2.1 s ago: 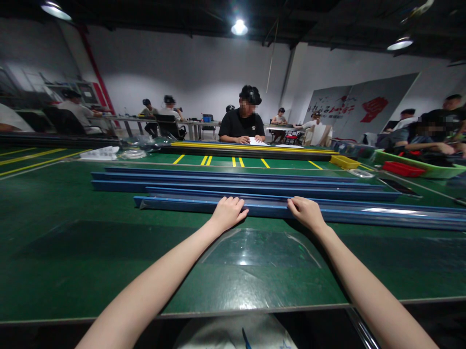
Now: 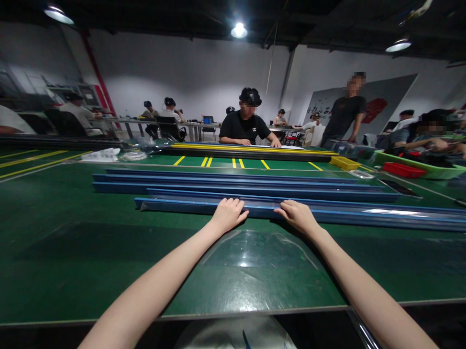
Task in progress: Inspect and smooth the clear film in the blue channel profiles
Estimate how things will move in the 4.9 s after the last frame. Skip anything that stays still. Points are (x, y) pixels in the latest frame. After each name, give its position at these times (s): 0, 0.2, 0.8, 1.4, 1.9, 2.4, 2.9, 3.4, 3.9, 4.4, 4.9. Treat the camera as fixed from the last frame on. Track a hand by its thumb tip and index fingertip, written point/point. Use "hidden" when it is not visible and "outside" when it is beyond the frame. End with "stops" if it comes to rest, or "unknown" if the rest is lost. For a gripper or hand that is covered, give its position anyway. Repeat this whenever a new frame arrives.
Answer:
blue channel profile with clear film: (299, 210) (299, 211) (299, 211) (299, 211) (293, 209) (287, 208) (283, 208) (284, 210) (282, 216) stops
left hand: (248, 212)/(242, 208) (247, 212)/(242, 208) (248, 212)/(241, 208) (247, 212)/(241, 208) (247, 214)/(243, 207) (217, 211)/(214, 205) (203, 210)/(198, 204) (203, 211)/(198, 205) (209, 219)/(204, 213) (206, 216)/(202, 210) (187, 203)/(184, 207)
right hand: (275, 211)/(284, 215) (275, 211)/(284, 215) (275, 211)/(283, 214) (276, 210)/(283, 215) (278, 208)/(282, 214) (263, 206)/(271, 214) (230, 209)/(235, 206) (232, 206)/(236, 208) (240, 214)/(246, 216) (234, 219)/(240, 217) (233, 219)/(238, 215)

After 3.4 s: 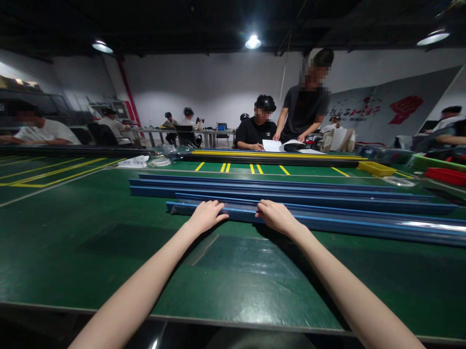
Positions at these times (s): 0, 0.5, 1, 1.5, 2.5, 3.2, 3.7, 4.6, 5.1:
blue channel profile with clear film: (313, 219) (312, 225) (313, 224) (310, 224) (311, 225) (312, 225) (310, 224) (314, 229) (314, 228)
left hand: (228, 216)/(222, 210) (234, 225)/(229, 218) (231, 221)/(226, 216) (213, 208)/(210, 212) (204, 208)/(204, 213) (210, 206)/(208, 215) (210, 206)/(208, 215) stops
right hand: (257, 213)/(260, 215) (266, 221)/(272, 223) (259, 226)/(264, 224) (259, 226)/(262, 222) (259, 227)/(262, 221) (258, 226)/(263, 222) (252, 220)/(253, 222) (260, 232)/(261, 224) (260, 231)/(261, 222)

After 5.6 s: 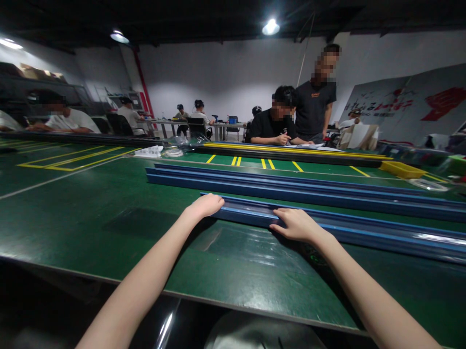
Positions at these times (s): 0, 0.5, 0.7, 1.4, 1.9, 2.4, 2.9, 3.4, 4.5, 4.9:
blue channel profile with clear film: (328, 227) (329, 227) (329, 227) (329, 227) (329, 227) (330, 227) (330, 227) (332, 226) (321, 217) (319, 217)
left hand: (221, 201)/(218, 208) (221, 201)/(219, 208) (221, 201)/(219, 208) (221, 201)/(219, 208) (222, 201)/(219, 208) (240, 205)/(235, 211) (246, 206)/(239, 211) (247, 203)/(242, 201) (210, 190)/(210, 190) (223, 194)/(220, 192)
right hand: (271, 225)/(272, 217) (271, 225)/(273, 218) (271, 225)/(273, 218) (272, 226)/(272, 217) (272, 225)/(269, 217) (272, 225)/(269, 217) (269, 222)/(272, 217) (267, 222)/(270, 219) (287, 201)/(289, 205) (286, 201)/(288, 205)

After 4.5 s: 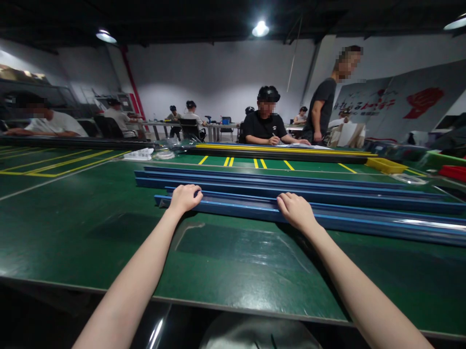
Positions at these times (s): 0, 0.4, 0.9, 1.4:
blue channel profile with clear film: (309, 214) (308, 214) (309, 214) (301, 209)
left hand: (201, 192)/(202, 191) (214, 195)/(211, 193) (228, 198)/(226, 194) (197, 190)/(198, 189)

